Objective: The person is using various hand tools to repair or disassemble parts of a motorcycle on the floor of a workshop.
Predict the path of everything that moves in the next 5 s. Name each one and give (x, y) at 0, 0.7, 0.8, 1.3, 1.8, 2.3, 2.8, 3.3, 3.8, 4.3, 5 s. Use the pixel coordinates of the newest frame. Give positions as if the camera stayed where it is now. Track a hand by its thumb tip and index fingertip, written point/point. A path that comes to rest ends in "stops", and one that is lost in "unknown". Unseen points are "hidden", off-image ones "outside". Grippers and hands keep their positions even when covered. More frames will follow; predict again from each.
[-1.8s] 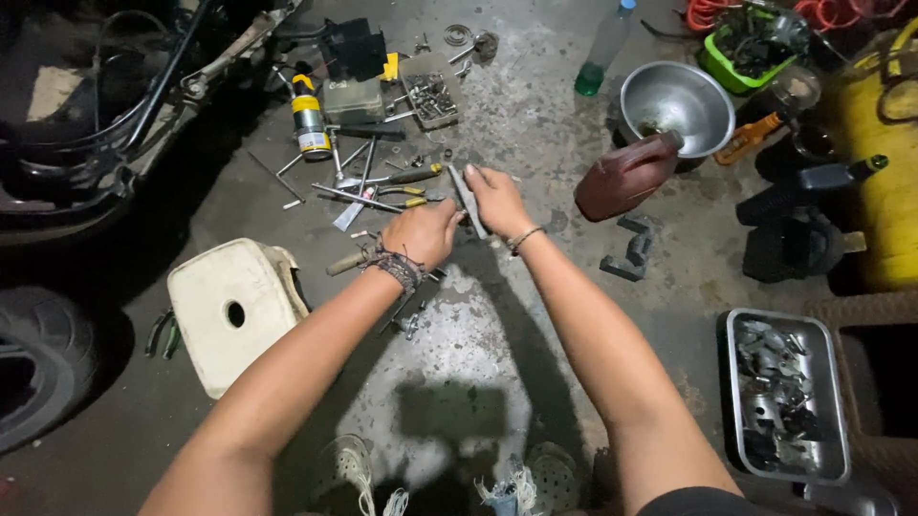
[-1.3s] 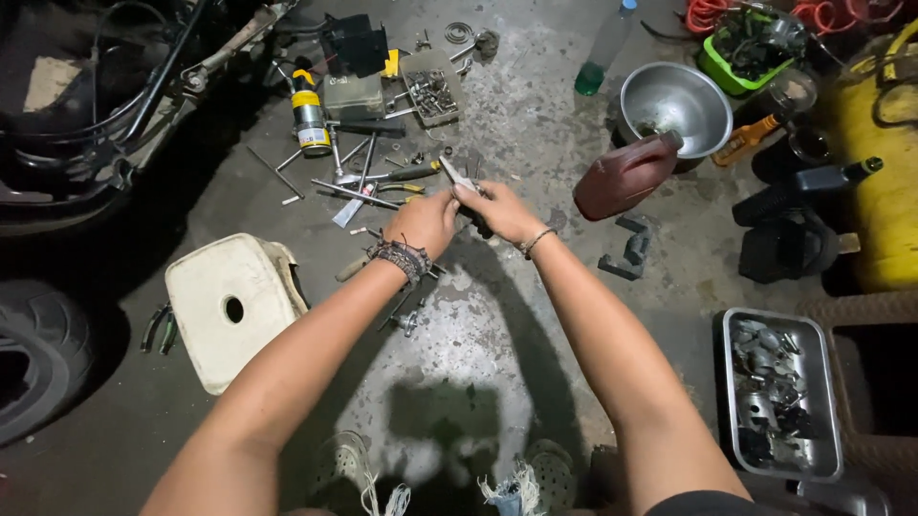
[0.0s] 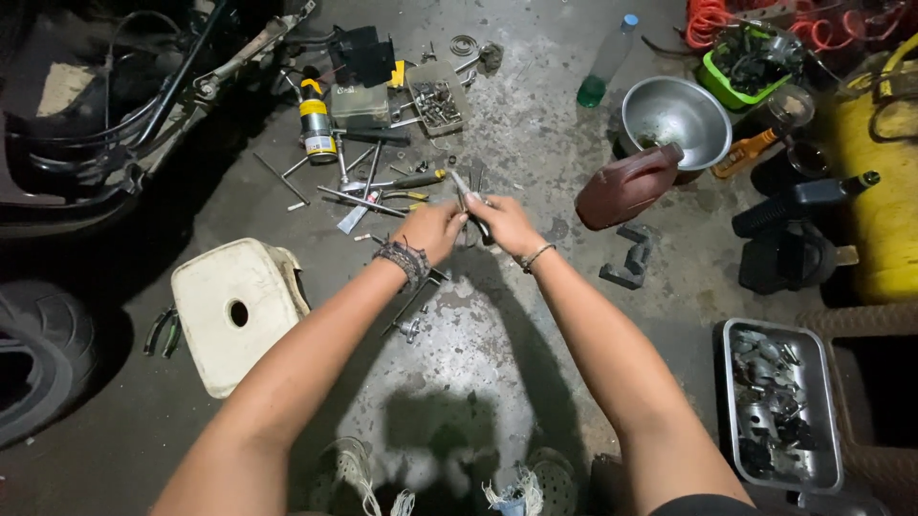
metal hammer: (449, 216) (440, 229) (440, 229) (442, 230) (442, 228) (442, 226) (482, 214) (487, 171) (498, 171) (505, 186) (492, 184)
dirty grey rag: (483, 226) (477, 239) (478, 239) (478, 239) (481, 238) (481, 236) (507, 140) hidden hidden hidden (526, 196)
left hand: (460, 215)/(457, 220) (436, 240)/(423, 241) (437, 241)/(422, 240) (435, 240)/(423, 242) (437, 237)/(426, 240) (435, 236)/(426, 238) (488, 224)/(479, 241) (493, 190)/(491, 206) (486, 180)/(489, 197) (491, 189)/(487, 210) (477, 184)/(464, 207)
right hand: (462, 200)/(477, 226) (461, 210)/(481, 234) (461, 210)/(483, 235) (462, 210)/(484, 235) (461, 206)/(484, 232) (461, 207)/(485, 230) (534, 114)/(501, 124) (541, 98)/(528, 130) (539, 92)/(521, 109) (558, 99)/(552, 142) (556, 103)/(528, 161)

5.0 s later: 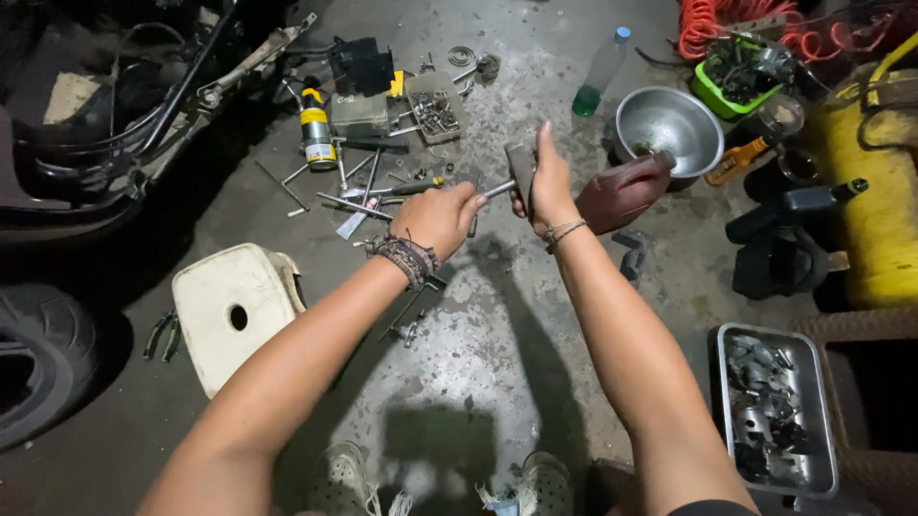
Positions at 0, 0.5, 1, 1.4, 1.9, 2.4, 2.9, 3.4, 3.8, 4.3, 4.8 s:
metal hammer: (489, 193) (472, 188) (442, 161) (472, 194) (472, 181) (475, 185) (475, 192) (490, 210) (482, 199) (480, 183) (464, 181)
dirty grey rag: (522, 205) hidden hidden hidden (508, 187) hidden hidden hidden (518, 168) (517, 169) (500, 181)
left hand: (475, 194)/(463, 215) (461, 190)/(455, 208) (433, 171)/(426, 179) (465, 196)/(453, 207) (459, 187)/(451, 200) (463, 192)/(456, 202) (461, 194)/(451, 208) (481, 215)/(464, 221) (470, 197)/(462, 209) (464, 185)/(459, 194) (452, 184)/(449, 188)
right hand: (550, 118)/(523, 172) (496, 150)/(507, 166) (513, 154)/(514, 175) (488, 146)/(500, 166) (516, 139)/(500, 169) (504, 146)/(500, 176) (513, 144)/(501, 171) (546, 131)/(524, 164) (528, 126)/(502, 149) (532, 126)/(516, 145) (495, 143)/(497, 152)

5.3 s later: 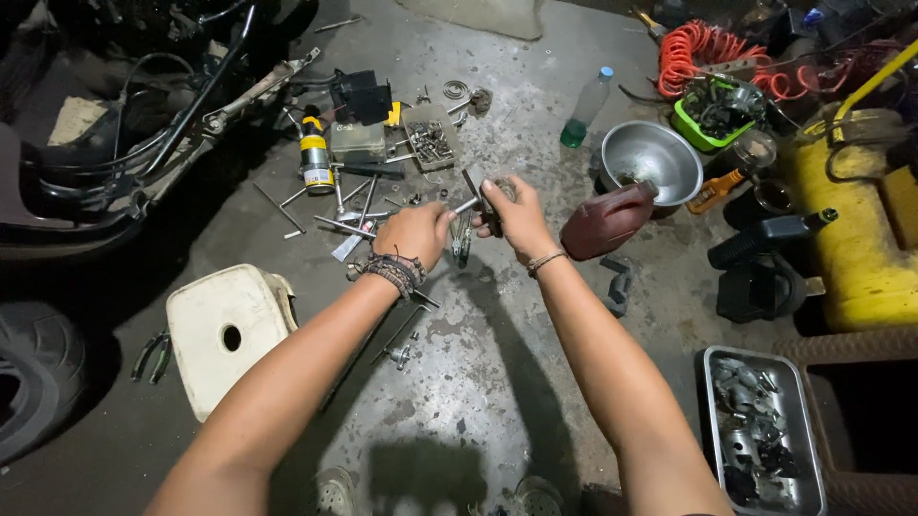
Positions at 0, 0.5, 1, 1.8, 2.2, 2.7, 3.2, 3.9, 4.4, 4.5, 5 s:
metal hammer: (456, 211) (435, 171) (495, 205) (501, 138) (456, 173) (425, 244) (411, 227) (387, 307) (378, 322) (383, 328) (383, 328)
dirty grey rag: (489, 215) (479, 215) (497, 187) hidden hidden (452, 245) (484, 219) (508, 265) (485, 276) (478, 272) (450, 255)
green-handled screwdriver: (465, 241) (465, 241) (465, 241) (465, 241) (465, 241) (465, 241) (465, 241) (465, 241) (465, 241) (465, 241) (453, 205)
left hand: (446, 214)/(439, 222) (424, 184)/(436, 204) (485, 230)/(469, 221) (470, 226)/(464, 210) (465, 243)/(491, 201) (418, 231)/(423, 229) (386, 228)/(389, 217) (376, 321)/(375, 324) (366, 334)/(361, 337) (368, 322)/(362, 327) (397, 278)/(392, 282)
right hand: (486, 179)/(486, 184) (503, 181)/(485, 195) (500, 158)/(498, 170) (467, 166)/(469, 169) (468, 220)/(473, 237) (440, 273)/(447, 263) (466, 246)/(496, 249) (505, 267)/(516, 262) (494, 278)/(498, 274) (482, 276)/(486, 270) (452, 266)/(450, 247)

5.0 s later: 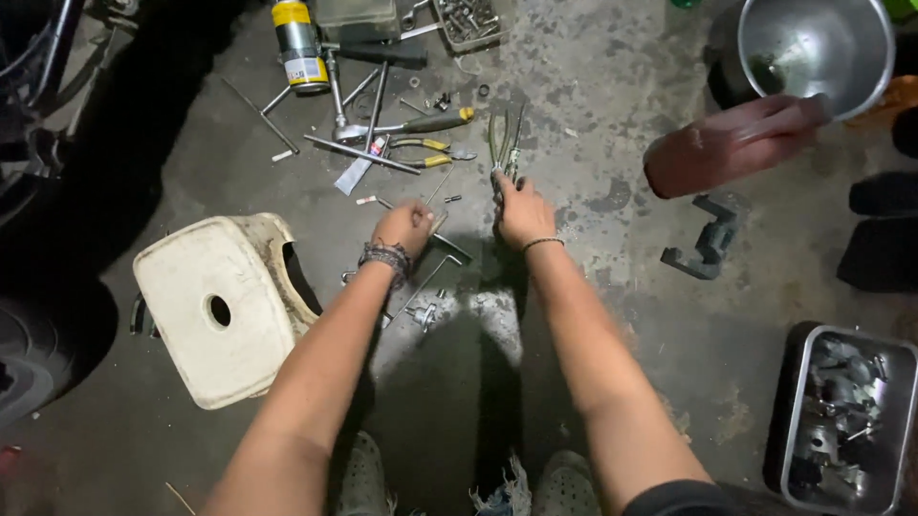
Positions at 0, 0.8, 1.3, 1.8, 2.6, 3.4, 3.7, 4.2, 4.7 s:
dirty grey rag: (499, 191) (469, 219) (545, 154) (590, 146) (508, 177) (529, 253) (548, 243) (601, 173) outside
green-handled screwdriver: (514, 151) (488, 142) (464, 133) (562, 178) (493, 156) (482, 239) (508, 231) (554, 203) outside
left hand: (430, 219)/(423, 219) (470, 178)/(461, 185) (443, 161)/(464, 181) (544, 186)/(555, 215) (488, 221)/(491, 179) (443, 229)/(438, 196) (489, 232)/(469, 212) (539, 215)/(532, 224) outside
right hand: (501, 207)/(501, 178) (456, 229)/(463, 214) (561, 138)/(552, 121) (578, 150)/(584, 114) (483, 181)/(510, 144) (491, 275)/(538, 274) (519, 267)/(547, 272) (553, 157)/(584, 161) outside

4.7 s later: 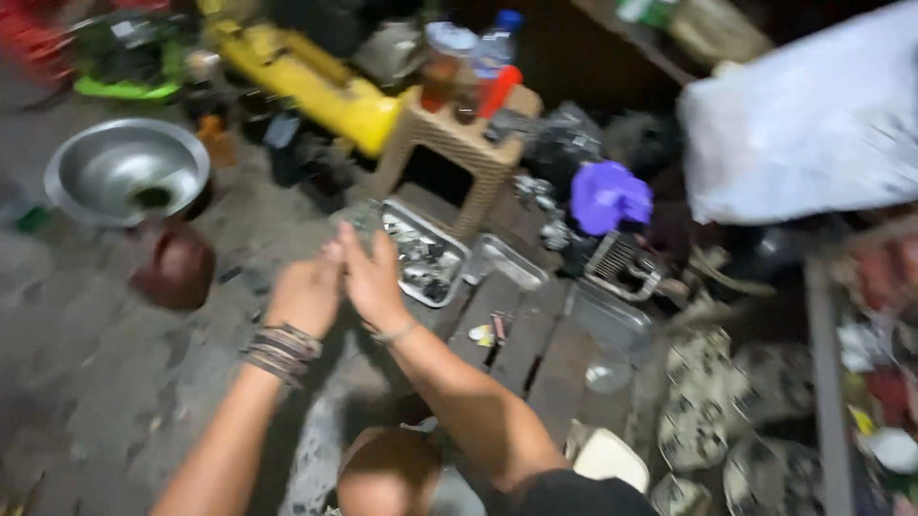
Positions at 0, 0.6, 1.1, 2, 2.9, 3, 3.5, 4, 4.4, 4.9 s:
dirty grey rag: (361, 222) (625, 313) (601, 285) (293, 292) outside outside outside outside outside hidden
green-handled screwdriver: (288, 413) (620, 323) (565, 291) (264, 272) outside outside outside outside outside outside
left hand: (328, 253)/(340, 288) (599, 324)/(578, 346) (526, 307)/(515, 321) (289, 311)/(295, 330) outside outside outside outside outside outside
right hand: (340, 222)/(337, 246) (654, 299)/(631, 299) (624, 290)/(616, 259) (277, 306)/(272, 279) outside outside outside outside outside outside

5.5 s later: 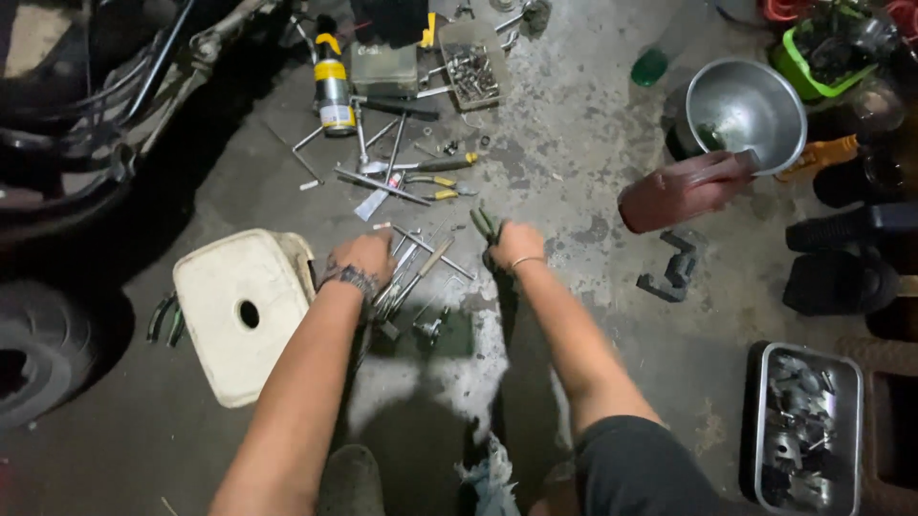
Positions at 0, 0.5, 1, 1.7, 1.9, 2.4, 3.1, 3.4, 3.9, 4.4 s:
dirty grey rag: hidden (504, 267) (547, 163) (577, 171) (554, 182) (542, 196) (549, 162) (520, 186) hidden hidden
olive-handled pliers: (488, 229) (489, 272) (526, 208) (519, 219) (516, 209) (518, 221) (473, 188) (505, 232) (532, 241) (550, 239)
left hand: (388, 257)/(380, 249) (468, 268)/(478, 239) (516, 229)/(505, 223) (512, 223)/(477, 204) (514, 220)/(481, 207) (510, 229)/(482, 207) (474, 209)/(453, 195) (501, 237)/(491, 239) (537, 252)/(520, 245) (541, 242)/(526, 242)
right hand: (498, 248)/(510, 231) (495, 270)/(505, 273) (525, 171)/(540, 131) (577, 160)/(592, 159) (568, 168)/(574, 160) (524, 179)/(559, 209) (564, 159)/(561, 139) (512, 186)/(512, 171) (590, 162)/(554, 187) (581, 147)/(571, 197)

